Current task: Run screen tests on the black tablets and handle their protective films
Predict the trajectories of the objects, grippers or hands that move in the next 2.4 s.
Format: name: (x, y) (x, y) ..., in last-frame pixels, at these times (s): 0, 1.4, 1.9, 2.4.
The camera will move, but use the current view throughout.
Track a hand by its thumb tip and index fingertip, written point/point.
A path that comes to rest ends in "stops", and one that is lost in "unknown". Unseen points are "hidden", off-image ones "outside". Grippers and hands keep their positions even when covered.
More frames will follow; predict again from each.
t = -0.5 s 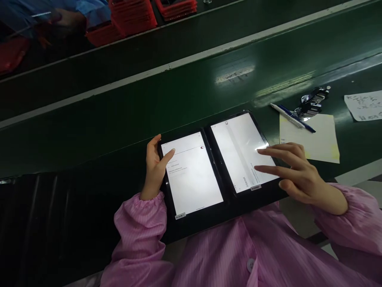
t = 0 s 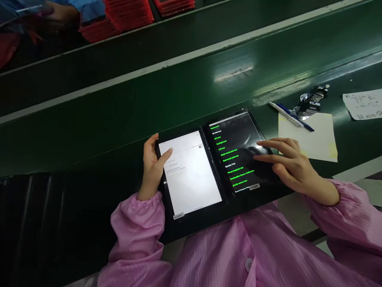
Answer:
right hand: (273, 164)/(255, 162) (219, 138)/(222, 137) (221, 132)/(217, 125) (226, 134)/(223, 132)

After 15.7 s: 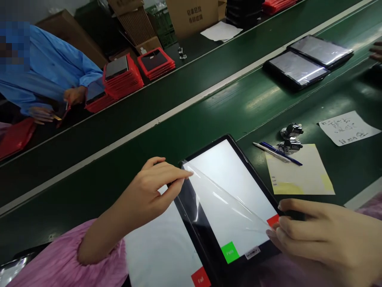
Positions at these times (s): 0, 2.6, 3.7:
clear protective film: hidden (145, 266) (107, 172)
left hand: (182, 180)/(193, 176) (97, 242)/(116, 208) outside

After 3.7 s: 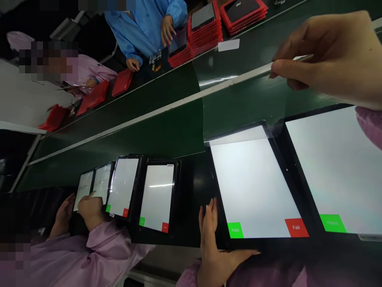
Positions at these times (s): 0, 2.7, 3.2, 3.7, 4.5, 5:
black tablet: (254, 185) (254, 185) (255, 185) (256, 184) (259, 193) (260, 195)
black tablet: (343, 171) (343, 171) (346, 174) (348, 176) (359, 177) (378, 185)

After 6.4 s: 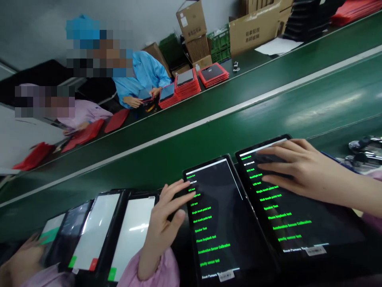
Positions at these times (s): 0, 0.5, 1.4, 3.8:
black tablet: (222, 219) (222, 219) (222, 219) (202, 143)
black tablet: (292, 203) (292, 203) (292, 203) (244, 132)
left hand: (185, 200)/(195, 191) (194, 185)/(196, 179) (204, 184)/(206, 173) (187, 141)/(188, 143)
right hand: (263, 174)/(257, 168) (256, 163)/(249, 161) (291, 259)/(278, 262) (255, 122)/(254, 122)

